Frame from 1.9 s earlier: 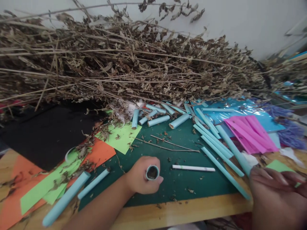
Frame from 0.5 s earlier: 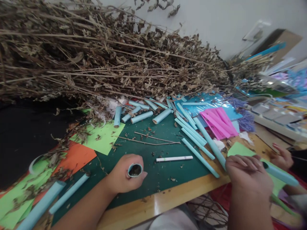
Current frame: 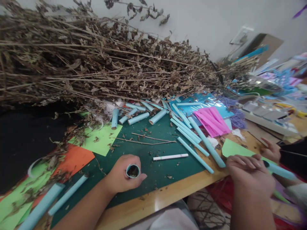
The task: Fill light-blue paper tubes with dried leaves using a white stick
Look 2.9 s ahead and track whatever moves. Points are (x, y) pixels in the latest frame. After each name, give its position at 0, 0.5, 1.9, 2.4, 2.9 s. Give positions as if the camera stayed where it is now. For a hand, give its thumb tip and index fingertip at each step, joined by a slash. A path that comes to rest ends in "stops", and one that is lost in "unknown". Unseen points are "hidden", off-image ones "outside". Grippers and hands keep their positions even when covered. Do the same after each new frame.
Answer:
right hand: (255, 153)/(258, 158) (258, 156)/(263, 156) (269, 159)/(258, 153) (259, 162)/(260, 165) (260, 162)/(256, 165)

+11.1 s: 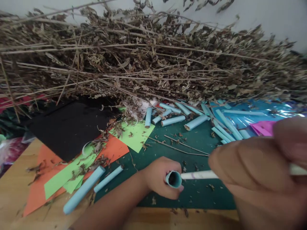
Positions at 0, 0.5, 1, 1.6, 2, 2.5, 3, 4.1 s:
white stick: (225, 173) (217, 178) (214, 179) (211, 174) (212, 171) (215, 165) (220, 212) (188, 205)
right hand: (301, 142)/(282, 163) (191, 155)/(188, 153) (183, 178)/(184, 176) (192, 168)/(186, 173) (178, 178)/(169, 180) (178, 188)/(170, 184) outside (156, 203)/(150, 204)

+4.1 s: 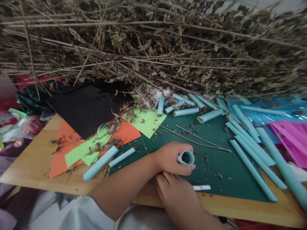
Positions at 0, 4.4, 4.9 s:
white stick: (196, 188) hidden (244, 164)

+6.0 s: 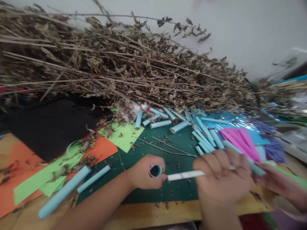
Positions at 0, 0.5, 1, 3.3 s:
white stick: (199, 173) (223, 190) hidden (220, 188)
short light-blue paper tube: (247, 160) (247, 160) (219, 141) (186, 133)
right hand: (238, 153)/(231, 169) (212, 178)/(208, 175) (224, 150)/(228, 152) (205, 193)/(194, 181)

